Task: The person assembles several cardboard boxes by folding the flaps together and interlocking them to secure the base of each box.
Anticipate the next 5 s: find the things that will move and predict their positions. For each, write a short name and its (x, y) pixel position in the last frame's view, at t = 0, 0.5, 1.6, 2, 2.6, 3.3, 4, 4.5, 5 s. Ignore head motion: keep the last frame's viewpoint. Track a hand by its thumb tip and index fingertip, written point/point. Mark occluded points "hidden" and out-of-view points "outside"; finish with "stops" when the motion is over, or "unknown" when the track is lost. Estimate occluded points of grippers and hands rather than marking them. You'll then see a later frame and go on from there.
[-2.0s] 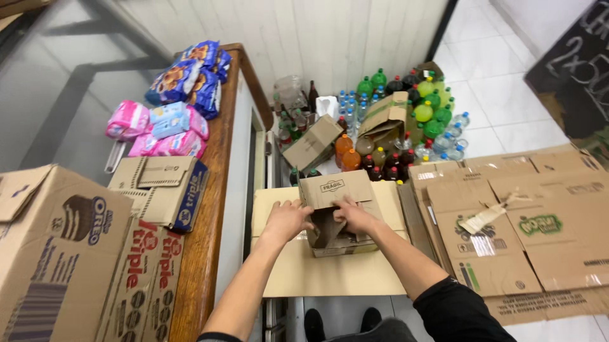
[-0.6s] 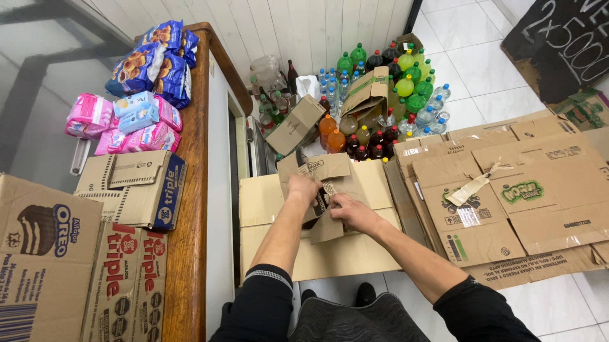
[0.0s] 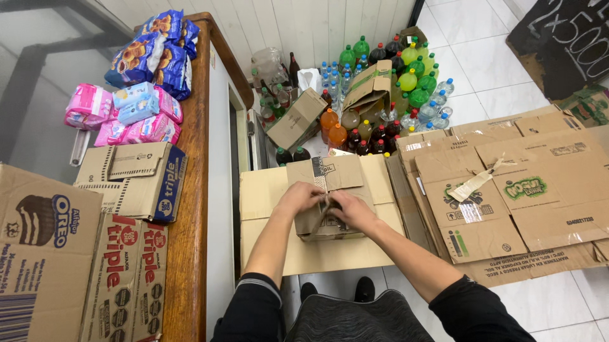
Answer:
small Mercado Libre cardboard box: (329, 198) (330, 195) (321, 201) (273, 279) outside hidden hidden hidden hidden
left hand: (322, 199)/(324, 195) (308, 211)/(285, 193) (305, 234)/(288, 233) (278, 341)/(251, 332) outside unknown
right hand: (331, 211)/(328, 198) (314, 214)/(325, 194) (355, 194)/(354, 189) (315, 235)/(303, 241) outside outside outside outside outside

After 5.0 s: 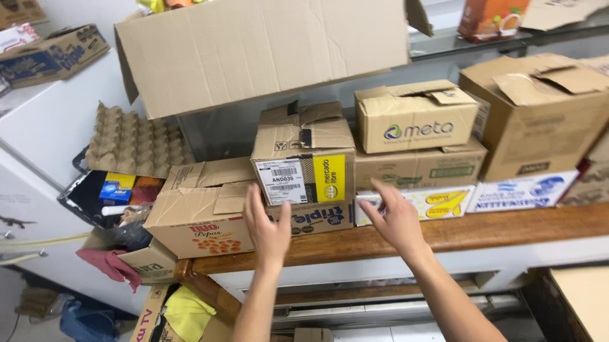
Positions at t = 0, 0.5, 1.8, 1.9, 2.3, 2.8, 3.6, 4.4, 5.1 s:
left hand: (286, 199)/(256, 184) outside outside outside outside outside outside outside outside
right hand: (361, 204)/(371, 181) outside outside outside outside outside unknown

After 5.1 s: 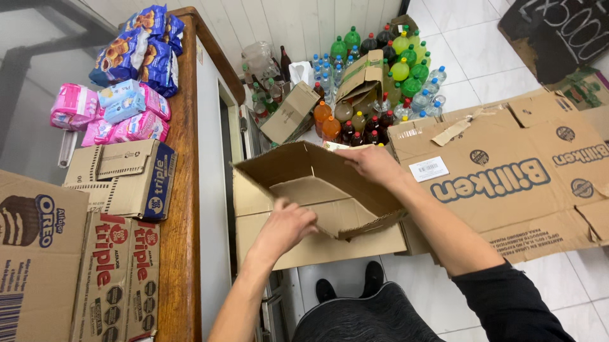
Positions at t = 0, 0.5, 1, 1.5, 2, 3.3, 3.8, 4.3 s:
cardboard box with green Yogurt logo: (316, 190) (310, 193) (303, 175) (302, 176) (305, 177) (313, 183) (319, 183) (319, 186)
left hand: (315, 231)/(313, 222) (338, 214)/(328, 210) (336, 195)/(314, 186) (291, 196)/(272, 192) (290, 204)/(279, 152) (255, 190)/(244, 173) (268, 206)/(269, 183) (281, 197)/(262, 182)
right hand: (348, 161)/(335, 150) (358, 176)/(382, 140) (370, 175)/(358, 156) (373, 176)/(364, 157) (369, 177)/(363, 162) (324, 198)/(312, 179) (302, 223)/(291, 193) (303, 232)/(299, 218)

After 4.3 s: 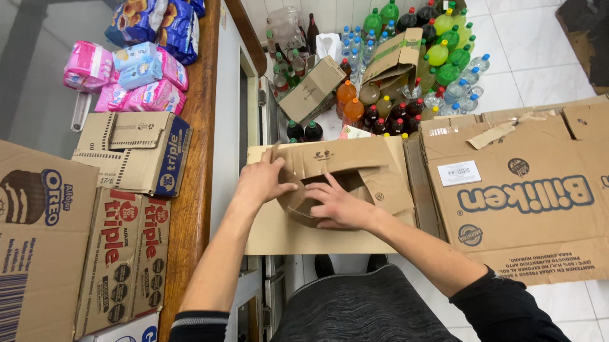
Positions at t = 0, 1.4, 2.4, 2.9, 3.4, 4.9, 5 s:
cardboard box with green Yogurt logo: (341, 182) (346, 178) (342, 172) (344, 171) (345, 169) (333, 179) (334, 178)
left hand: (299, 189)/(281, 170) (283, 164)/(278, 163) (265, 184)/(268, 179) (339, 188)/(319, 148) (338, 195)/(324, 149) (276, 200)/(268, 178) (277, 202)/(268, 178)
right hand: (319, 228)/(317, 214) (428, 161)/(415, 162) (420, 179)/(410, 173) (416, 187)/(416, 172) (375, 194)/(380, 179) (337, 212)/(319, 180) (322, 214)/(317, 181)

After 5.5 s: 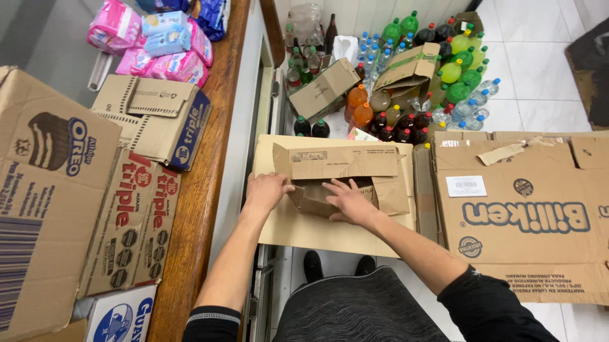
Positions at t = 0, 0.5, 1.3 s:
left hand: (294, 187)/(286, 185) (328, 182)/(316, 158) (314, 183)/(295, 180)
right hand: (333, 221)/(331, 205) (327, 223)/(328, 200) (390, 177)/(418, 169)

